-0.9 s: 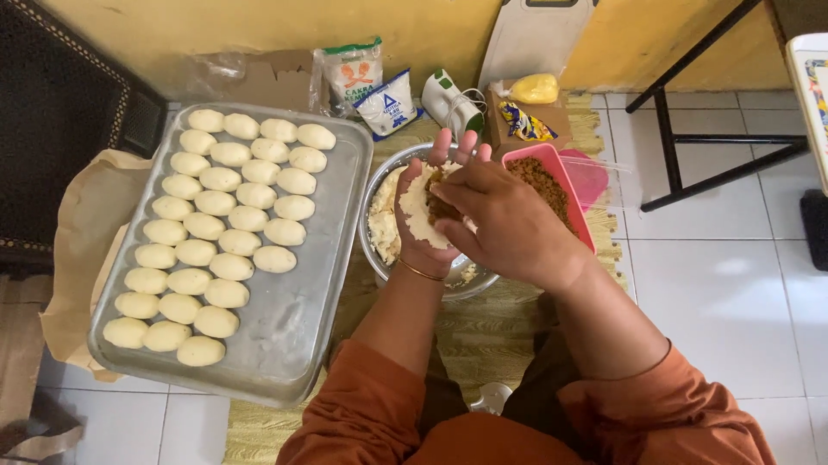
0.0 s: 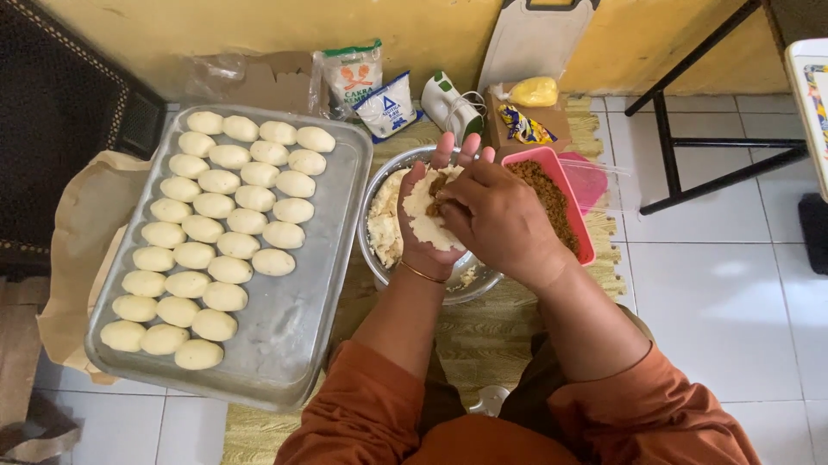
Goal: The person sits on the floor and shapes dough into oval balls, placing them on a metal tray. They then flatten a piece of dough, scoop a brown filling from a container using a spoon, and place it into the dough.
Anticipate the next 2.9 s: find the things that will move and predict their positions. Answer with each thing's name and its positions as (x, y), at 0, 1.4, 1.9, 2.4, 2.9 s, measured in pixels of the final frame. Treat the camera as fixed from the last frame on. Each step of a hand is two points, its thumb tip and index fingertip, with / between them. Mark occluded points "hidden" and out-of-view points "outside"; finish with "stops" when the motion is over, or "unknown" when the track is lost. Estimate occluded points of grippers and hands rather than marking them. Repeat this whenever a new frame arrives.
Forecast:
flattened dough with brown filling: (435, 208) (441, 210) (450, 210) (468, 214) (469, 202)
left hand: (421, 165)/(447, 137) (425, 162)/(459, 130) (430, 162)/(464, 133) (453, 163)/(490, 140) (448, 153)/(487, 126)
right hand: (444, 209)/(441, 191) (446, 197)/(440, 176) (468, 187)/(457, 181) (486, 188)/(480, 183) (526, 159)/(518, 147)

